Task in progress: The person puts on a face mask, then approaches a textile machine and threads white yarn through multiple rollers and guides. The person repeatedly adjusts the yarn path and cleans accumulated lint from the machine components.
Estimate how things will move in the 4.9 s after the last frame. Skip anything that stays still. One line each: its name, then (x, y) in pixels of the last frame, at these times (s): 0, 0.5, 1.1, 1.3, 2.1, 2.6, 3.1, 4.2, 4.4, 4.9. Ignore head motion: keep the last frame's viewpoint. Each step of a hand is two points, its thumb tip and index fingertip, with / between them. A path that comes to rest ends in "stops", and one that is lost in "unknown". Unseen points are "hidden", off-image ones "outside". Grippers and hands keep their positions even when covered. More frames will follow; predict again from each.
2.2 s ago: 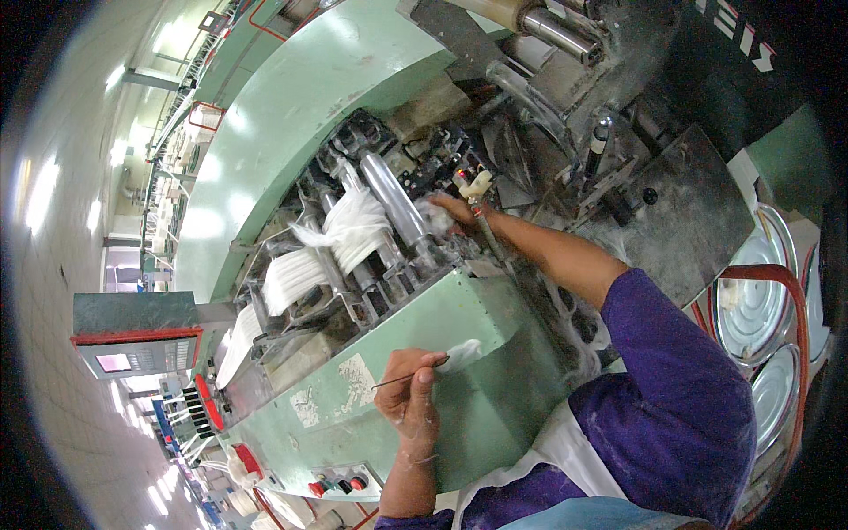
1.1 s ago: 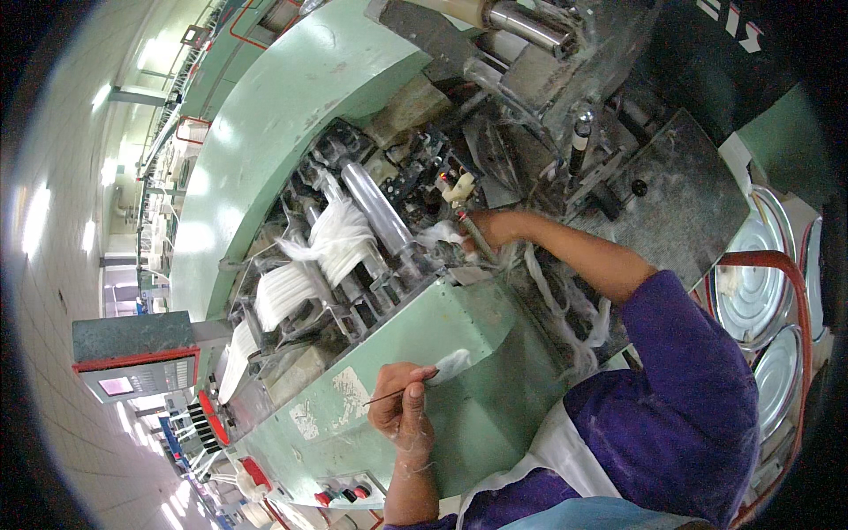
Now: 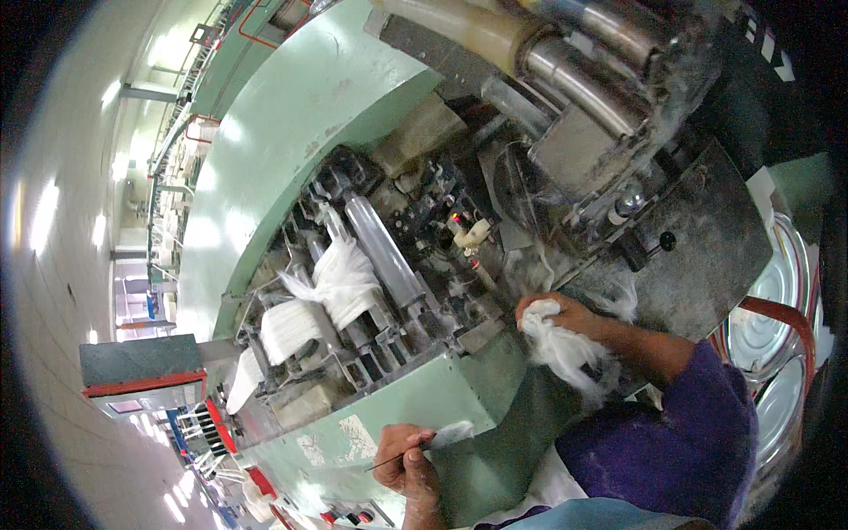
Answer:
thin cleaning pick with fiber-wrapped tip: (411, 449) (426, 417) (435, 413) (436, 408) (558, 469) hidden hidden hidden hidden hidden
large clump of white waste fiber: (567, 347) (573, 370) (745, 317) stops
long strand of white waste fiber: (559, 364) (559, 364) (550, 327) (580, 378) (770, 310) stops
band of white cotton slivers: (341, 284) (341, 284) (341, 284) (341, 284) (341, 284) (341, 284) (341, 284) (337, 286) (345, 266) (365, 250)
left hand: (413, 451)/(419, 436) (411, 419)/(418, 408) (419, 416)/(426, 396) (419, 409)/(426, 389) (586, 482)/(595, 462) (588, 503)/(595, 491) (569, 484)/(582, 463) (419, 511)/(411, 510) (419, 499)/(409, 497) (420, 504)/(414, 498)
right hand: (540, 330)/(519, 319) (572, 428)/(562, 413) (570, 364)/(571, 344) (607, 400)/(607, 388) (604, 473)/(594, 449) (656, 472)/(658, 458) (600, 488)/(605, 481) (358, 317)/(352, 285) (335, 292)/(327, 261) (406, 161)/(391, 164)

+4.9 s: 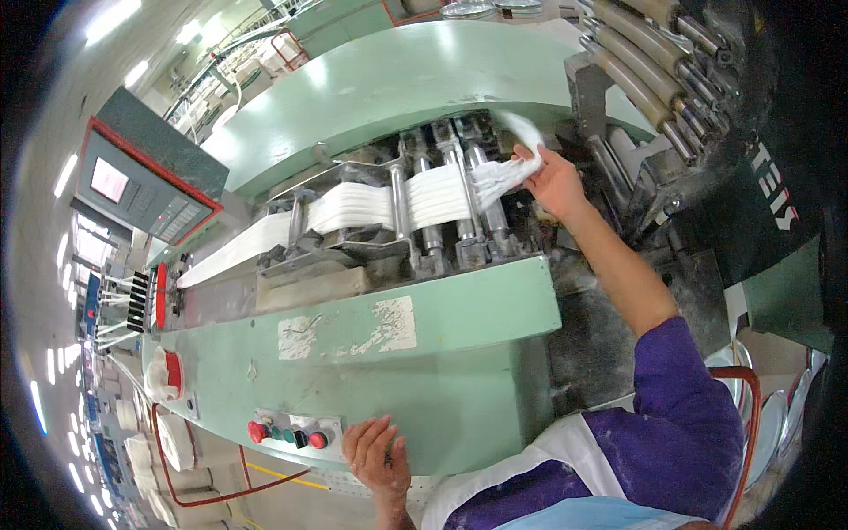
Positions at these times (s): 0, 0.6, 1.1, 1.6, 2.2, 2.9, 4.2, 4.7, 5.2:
band of white cotton slivers: (448, 193) (445, 194) (441, 195) (448, 190) (443, 192) (431, 198) stops
left hand: (403, 437)/(394, 431) (463, 257)/(463, 232) (542, 169)/(530, 143) (484, 118)/(494, 104) (534, 174)/(534, 159) (426, 127)/(402, 116) (413, 128)/(394, 121) (418, 131)/(396, 123) (423, 130)/(399, 121)
right hand: (536, 146)/(521, 143) (566, 143)/(548, 137) (574, 138)/(549, 130) (533, 152)/(515, 110) (567, 105)/(548, 91) (525, 209)/(525, 200) (460, 167)/(461, 165) (460, 172)/(472, 170) (458, 168)/(462, 170)

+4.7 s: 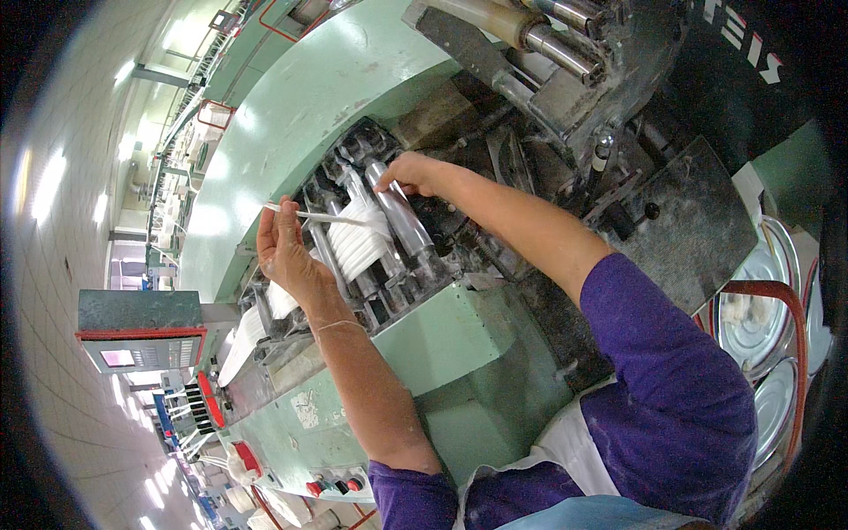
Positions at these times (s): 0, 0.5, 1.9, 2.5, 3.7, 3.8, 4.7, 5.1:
right hand: (376, 191)/(387, 182) (370, 190)/(378, 187) (379, 202)/(393, 208) (381, 206)/(393, 209) (472, 227)/(455, 228) (479, 225)/(464, 228) (376, 161)/(364, 185) (377, 167)/(357, 201)

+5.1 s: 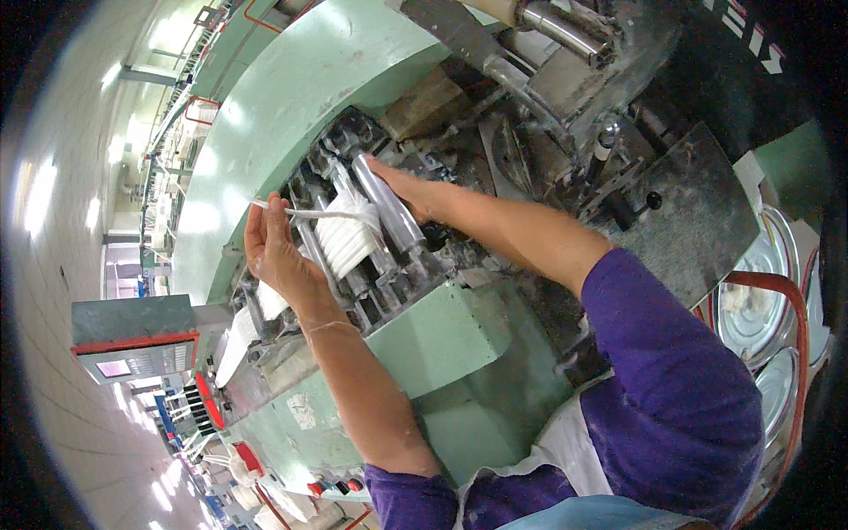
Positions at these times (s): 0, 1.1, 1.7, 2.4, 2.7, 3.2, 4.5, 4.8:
band of white cotton slivers: (347, 233) (349, 232) (334, 237) (345, 232) (343, 236) (346, 235) (291, 244) (291, 264)
left hand: (275, 204)/(257, 204) (270, 204)/(257, 204) (267, 207)/(254, 204) (285, 197)/(268, 196) (286, 193)/(274, 192) (288, 190)/(277, 188) (238, 224)/(236, 212) (239, 221)/(240, 210)
right hand: (365, 158)/(344, 194) (562, 287)/(553, 278) (467, 234)/(451, 222) (410, 225)/(388, 224) (440, 226)/(415, 223) (652, 379)/(649, 371) (631, 377)/(631, 364) (626, 390)/(621, 383)

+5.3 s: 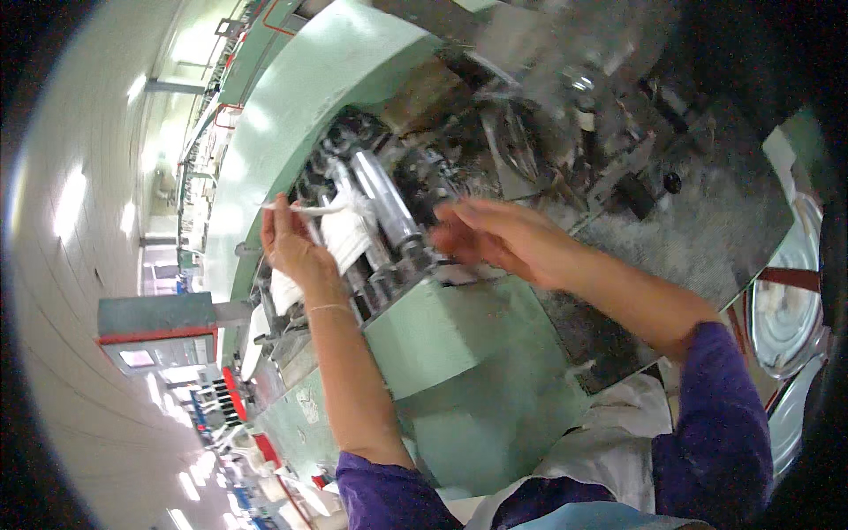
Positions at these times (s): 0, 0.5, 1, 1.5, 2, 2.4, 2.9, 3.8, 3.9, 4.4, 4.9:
band of white cotton slivers: (344, 231) (347, 227) (342, 229) (341, 231) (340, 233) (345, 230) (341, 231) (315, 228) (332, 232) (349, 229) (347, 229)
small tuft of lint: hidden hidden hidden hidden (395, 134) (573, 212) hidden hidden hidden hidden hidden
left hand: (279, 204)/(271, 204) (291, 192)/(287, 193) (279, 203)/(275, 205) (276, 204)/(272, 207) (272, 205)/(268, 207) (274, 206)/(270, 210) (267, 209)/(260, 209) (247, 223)/(247, 214) (260, 214)/(256, 208) (298, 181)/(291, 182) (294, 188)/(289, 189)
right hand: (474, 208)/(449, 223) (392, 135)/(377, 176) (384, 137)/(369, 156) (384, 144)/(374, 164) (422, 109)/(405, 124) (551, 167)/(537, 160) (688, 383)/(689, 362) (661, 417)/(656, 403) (659, 425)/(650, 411) (496, 162)/(512, 119) (502, 141)/(527, 96)

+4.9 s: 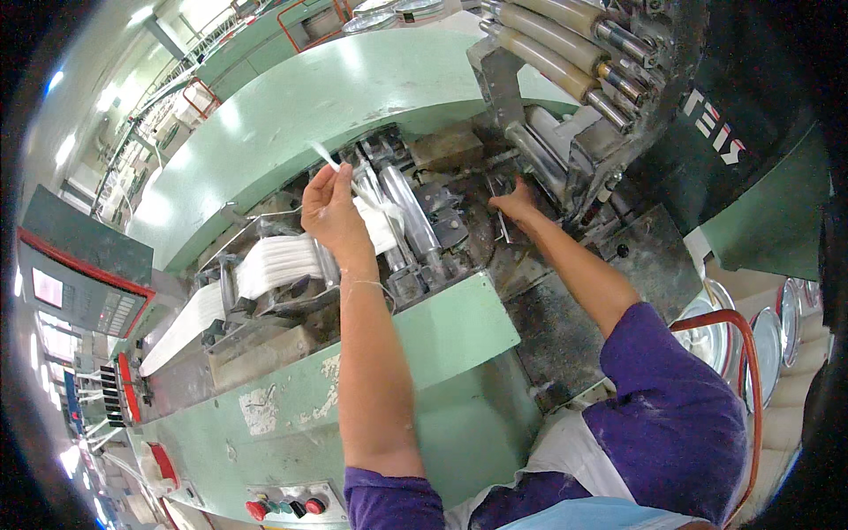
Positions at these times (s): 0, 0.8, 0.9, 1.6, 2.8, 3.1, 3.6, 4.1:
band of white cotton slivers: (376, 225) (379, 228) (380, 228) (340, 240) (347, 222) (344, 224) (390, 222) (344, 227)
metal funnel guide plate: (505, 205) (434, 205) (434, 204) (433, 209) (444, 207) stops
left hand: (345, 167)/(332, 166) (354, 170)/(341, 168) (355, 170)/(342, 169) (400, 180)/(391, 172) (425, 200)/(416, 203) (413, 193)/(408, 197) (388, 186)/(382, 189) (409, 191)/(405, 191)
right hand: (488, 203)/(515, 174) (443, 195)/(439, 180) (441, 192)/(438, 179) (457, 206)/(459, 192) (462, 205)/(463, 208) (465, 212)/(468, 210) (484, 248)/(490, 246) (490, 258)/(493, 256)

